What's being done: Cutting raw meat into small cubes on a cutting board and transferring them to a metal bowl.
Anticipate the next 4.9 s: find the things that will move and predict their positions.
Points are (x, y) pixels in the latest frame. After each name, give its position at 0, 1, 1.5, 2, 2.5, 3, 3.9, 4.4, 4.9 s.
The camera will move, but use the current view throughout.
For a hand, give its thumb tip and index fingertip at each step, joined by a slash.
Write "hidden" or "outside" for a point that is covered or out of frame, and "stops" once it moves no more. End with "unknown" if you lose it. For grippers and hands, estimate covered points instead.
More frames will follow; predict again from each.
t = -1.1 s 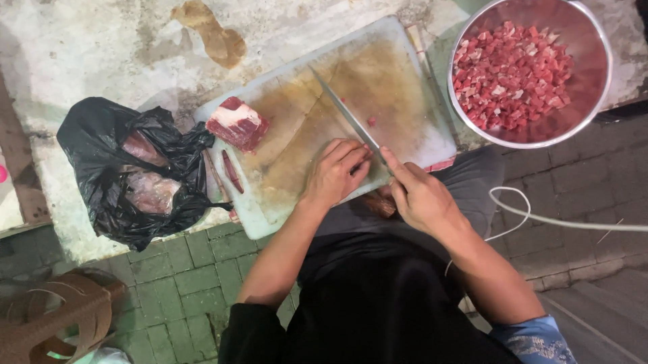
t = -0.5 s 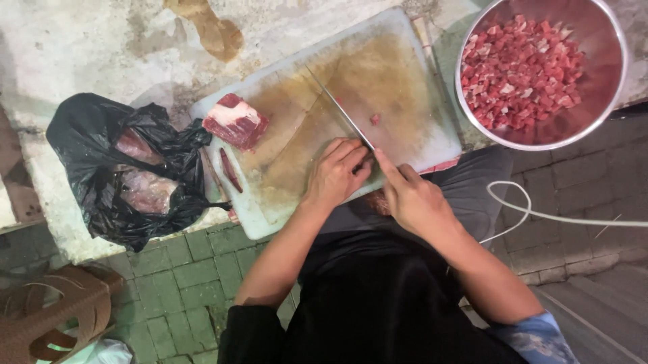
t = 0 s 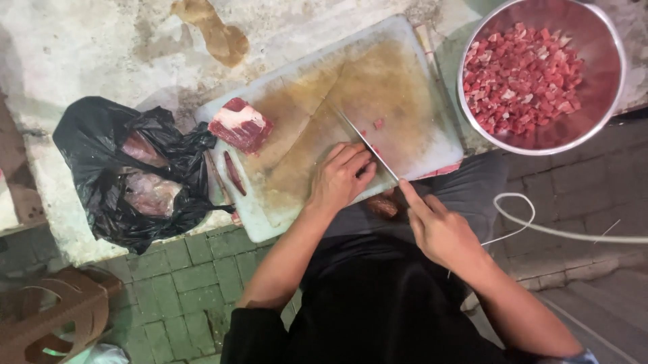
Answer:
kitchen knife with dark handle: (379, 158) (374, 156) (358, 139) (362, 119) (365, 146) (354, 138) (358, 134) (475, 188) (416, 158)
small bunch of raw meat pieces: (369, 164) (365, 163) (364, 163) (366, 163) (362, 166) (362, 161) (396, 156) (404, 141) (403, 138)
left hand: (375, 159)/(372, 159) (370, 158)/(367, 159) (369, 158)/(366, 158) (372, 157)/(369, 155) (367, 157)/(366, 157) (362, 153)/(362, 151) (417, 190)/(428, 156) (397, 162)/(398, 121) (419, 135)/(393, 102)
right hand: (411, 210)/(398, 180) (411, 208)/(398, 179) (396, 193)/(384, 165) (401, 177)/(388, 152) (402, 199)/(388, 171) (394, 189)/(381, 162) (417, 189)/(434, 181) (509, 241)/(528, 240) (426, 204)/(429, 186)

